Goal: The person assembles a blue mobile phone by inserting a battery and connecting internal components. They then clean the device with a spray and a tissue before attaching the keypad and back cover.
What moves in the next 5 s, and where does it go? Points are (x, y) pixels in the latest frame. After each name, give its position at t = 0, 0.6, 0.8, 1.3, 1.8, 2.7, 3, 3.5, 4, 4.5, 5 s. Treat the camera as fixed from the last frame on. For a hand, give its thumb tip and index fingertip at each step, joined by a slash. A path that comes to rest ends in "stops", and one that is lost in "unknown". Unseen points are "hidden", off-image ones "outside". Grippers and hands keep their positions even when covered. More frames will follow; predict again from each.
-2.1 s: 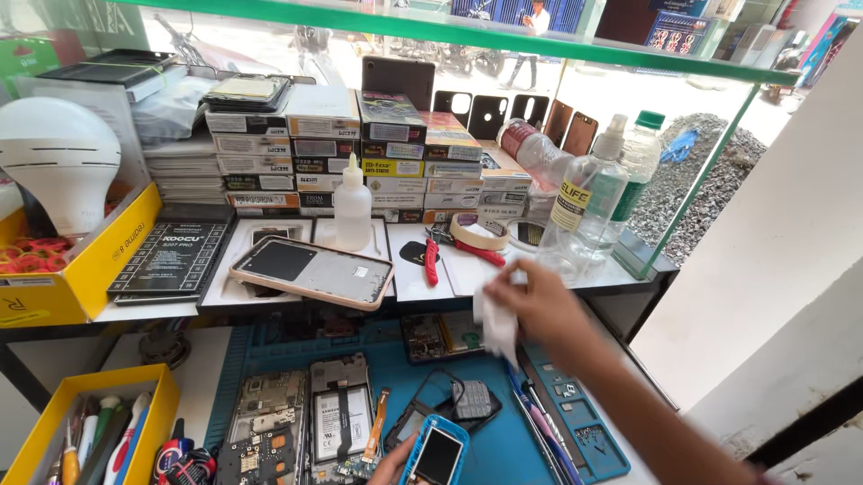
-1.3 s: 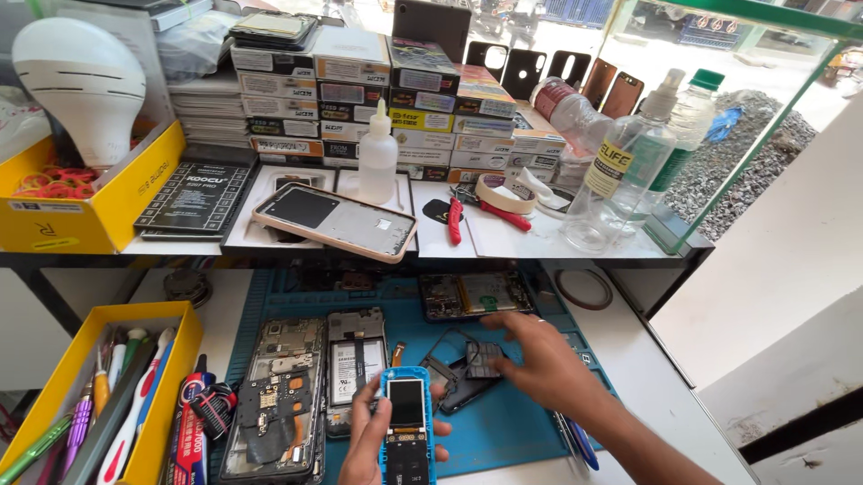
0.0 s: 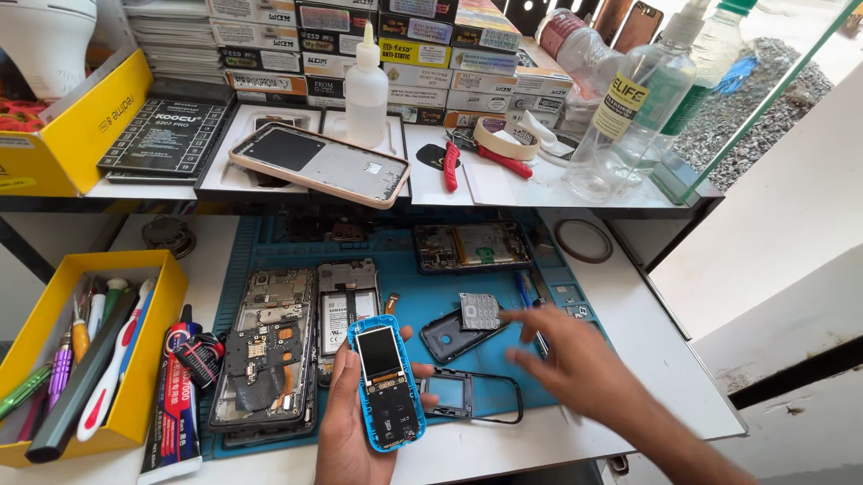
black phone front housing: (472, 396) (472, 396) (472, 396) (472, 396) (472, 396) (470, 395) (468, 394) (470, 393) (472, 394) (476, 377) (451, 373)
rubber phone keypad: (480, 311) (479, 307) (479, 300) (487, 363) (493, 393) (495, 398) (492, 397) (494, 398) (498, 403) (483, 410) (463, 409)
left hand: (348, 352)/(377, 321) (354, 355)/(372, 320) (353, 354)/(373, 321) (362, 354)/(376, 323) (381, 356)/(385, 325) (386, 363)/(382, 323) (395, 363)/(389, 328) (394, 371)/(381, 324) (395, 367)/(380, 326) (410, 370)/(343, 305) (440, 386)/(437, 394)
right hand: (503, 356)/(502, 322) (475, 314)/(475, 289) (480, 306)/(482, 289) (508, 367)/(498, 351) (504, 383)/(500, 373) (497, 427)/(492, 385) (505, 440)/(498, 406) (488, 418)/(497, 407) (480, 414)/(479, 376) (476, 384)/(468, 349) (469, 381)/(457, 354)

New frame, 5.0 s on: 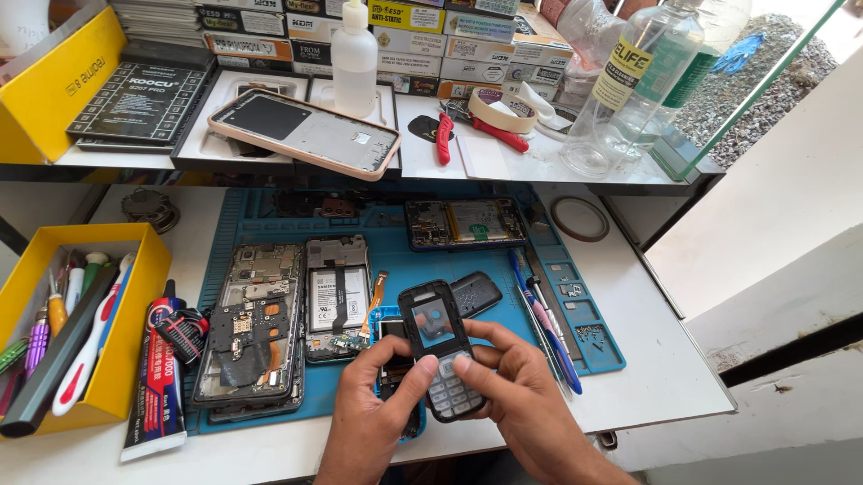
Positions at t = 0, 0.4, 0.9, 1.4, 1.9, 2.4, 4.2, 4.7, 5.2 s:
blue phone body: (392, 361) (395, 361) (384, 357) (396, 368) (397, 366) (400, 365) hidden hidden (391, 333)
black phone front housing: (442, 350) (443, 352) (435, 344) (440, 329) (443, 329) (451, 324) hidden hidden (430, 333)
rubber phone keypad: (453, 385) (453, 387) (447, 377) (450, 362) (452, 360) (460, 355) hidden hidden (434, 368)
white tissue: (541, 108) (541, 108) (541, 108) (541, 108) (541, 108) (541, 108) (525, 19) (519, 29) (523, 24)
right hand: (461, 358)/(449, 331) (471, 354)/(457, 349) (469, 368)/(449, 345) (472, 363)/(465, 329) (455, 382)/(453, 346) (474, 347)/(459, 333) (522, 72)/(521, 66) (538, 71)/(532, 68) (533, 45)/(530, 45)

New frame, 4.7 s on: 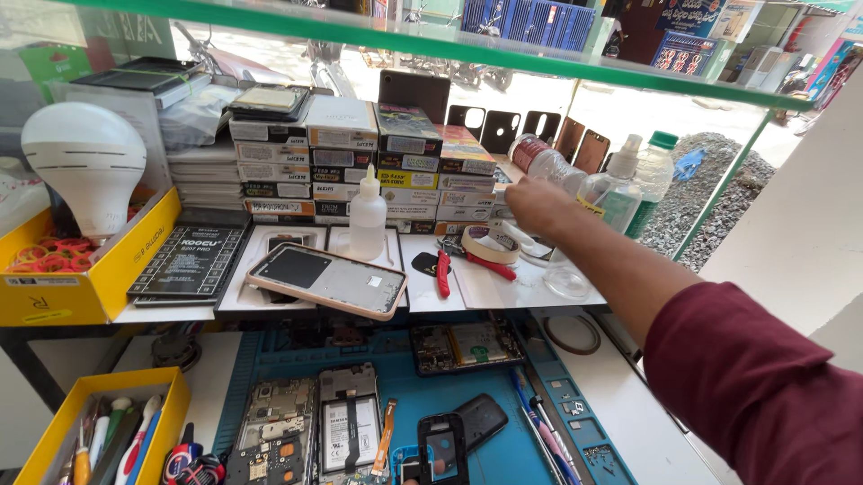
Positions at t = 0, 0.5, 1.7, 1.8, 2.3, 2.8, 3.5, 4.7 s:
blue phone body: hidden (407, 471) outside (414, 484) outside (408, 478) outside outside
black phone front housing: hidden (446, 468) outside outside outside outside outside outside
white tissue: (503, 191) (507, 195) (468, 477) (473, 454) (480, 464) outside outside outside
right hand: (523, 220)/(517, 217) (515, 207)/(513, 206) outside/(450, 469) outside/(450, 461) outside/(458, 455) outside/(456, 471) outside outside/(447, 462)

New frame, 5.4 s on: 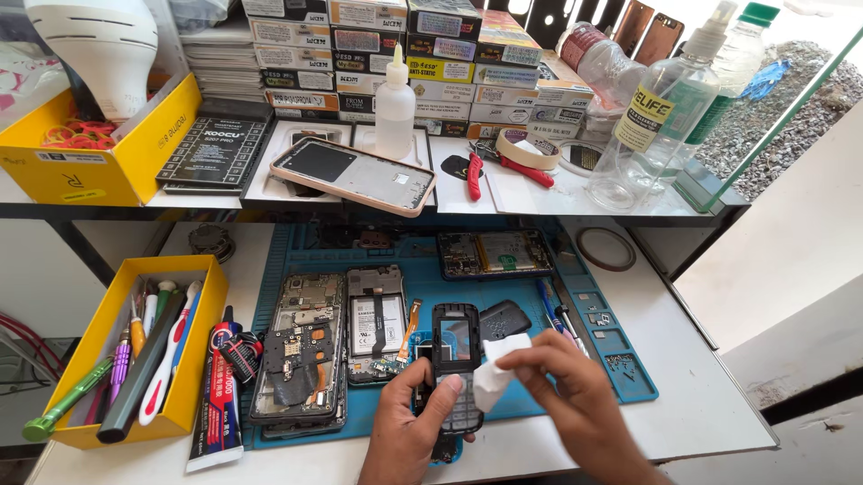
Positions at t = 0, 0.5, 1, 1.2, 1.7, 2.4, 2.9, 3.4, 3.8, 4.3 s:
blue phone body: (421, 370) (425, 383) (429, 372) (429, 373) (428, 389) (438, 382) (431, 383) (453, 405) (482, 420) (476, 384)
black phone front housing: (457, 368) (459, 360) (477, 372) (479, 373) (496, 372) (462, 376) (437, 381) (453, 405) (482, 421) (476, 386)
rubber phone keypad: (461, 401) (467, 394) (481, 406) (482, 408) (499, 405) hidden hidden (451, 441) (471, 457) (451, 401)
white tissue: (498, 369) (557, 362) stops
left hand: (456, 380)/(462, 389) (459, 374)/(465, 389) (460, 374)/(459, 388) (462, 375)/(454, 384) (398, 364)/(379, 316) (410, 376)/(404, 326) (431, 372)/(407, 323) (449, 389)/(435, 323) (481, 412)/(463, 342) (453, 372)/(461, 368)
right hand: (520, 377)/(502, 372) (529, 382)/(524, 348) (499, 382)/(488, 371) (496, 386)/(485, 362) (496, 404)/(503, 350) (469, 421)/(469, 349) (453, 431)/(444, 376) (484, 372)/(474, 345) (506, 376)/(487, 374) (530, 349)/(507, 358)

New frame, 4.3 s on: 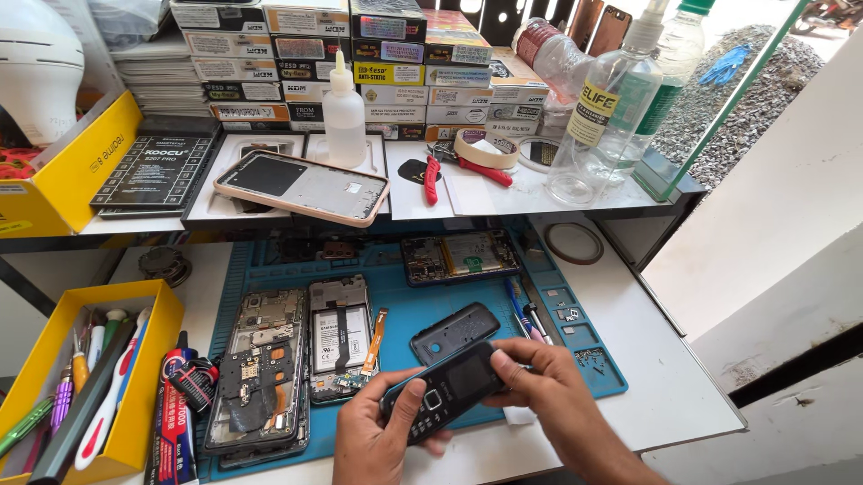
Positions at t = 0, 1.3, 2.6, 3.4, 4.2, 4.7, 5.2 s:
blue phone body: (444, 392) (468, 406) (455, 404) (444, 408) (438, 405) (432, 395) (443, 401)
black phone front housing: (444, 393) (468, 406) (455, 411) (447, 419) (442, 417) (434, 404) (451, 413)
left hand: (419, 382)/(430, 376) (450, 404)/(446, 371) (457, 421)/(439, 392) (449, 406)/(440, 401) (432, 402)/(424, 399) (440, 389)/(430, 387) (454, 396)/(444, 395)
right hand: (496, 352)/(475, 362) (475, 380)/(471, 385) (467, 403)/(460, 398) (463, 408)/(458, 402) (479, 403)/(460, 386) (483, 391)/(464, 379) (483, 397)/(465, 383)

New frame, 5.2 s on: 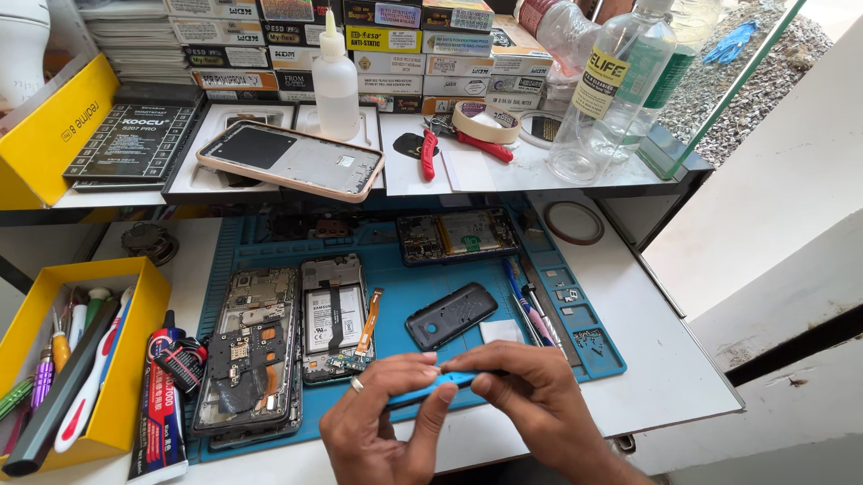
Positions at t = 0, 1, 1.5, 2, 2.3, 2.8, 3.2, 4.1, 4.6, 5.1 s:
blue phone body: (434, 387) (437, 375) (446, 404) (447, 393) (469, 414) (471, 416) (491, 431) (462, 414) (446, 439) (417, 424)
black phone front housing: (442, 399) (442, 384) (446, 404) (447, 393) (469, 414) (478, 424) (495, 443) (465, 422) (444, 451) (417, 436)
rubber phone keypad: hidden (400, 406) (420, 427) (431, 425) (465, 450) hidden hidden (466, 464) hidden hidden
left hand: (445, 381)/(435, 380) (438, 369)/(434, 363) (433, 373)/(437, 386) (421, 374)/(426, 392) (449, 376)/(456, 359) (476, 415)/(472, 389) (503, 444)/(486, 409) (456, 385)/(454, 377) (467, 433)/(444, 410) (414, 400)/(395, 391)
right hand: (476, 382)/(457, 368) (487, 351)/(471, 333) (491, 340)/(468, 346) (493, 332)/(469, 344) (493, 346)/(476, 347) (517, 390)/(499, 367) (523, 413)/(504, 402) (507, 381)/(488, 368) (482, 437)/(475, 416) (476, 438)/(462, 415)

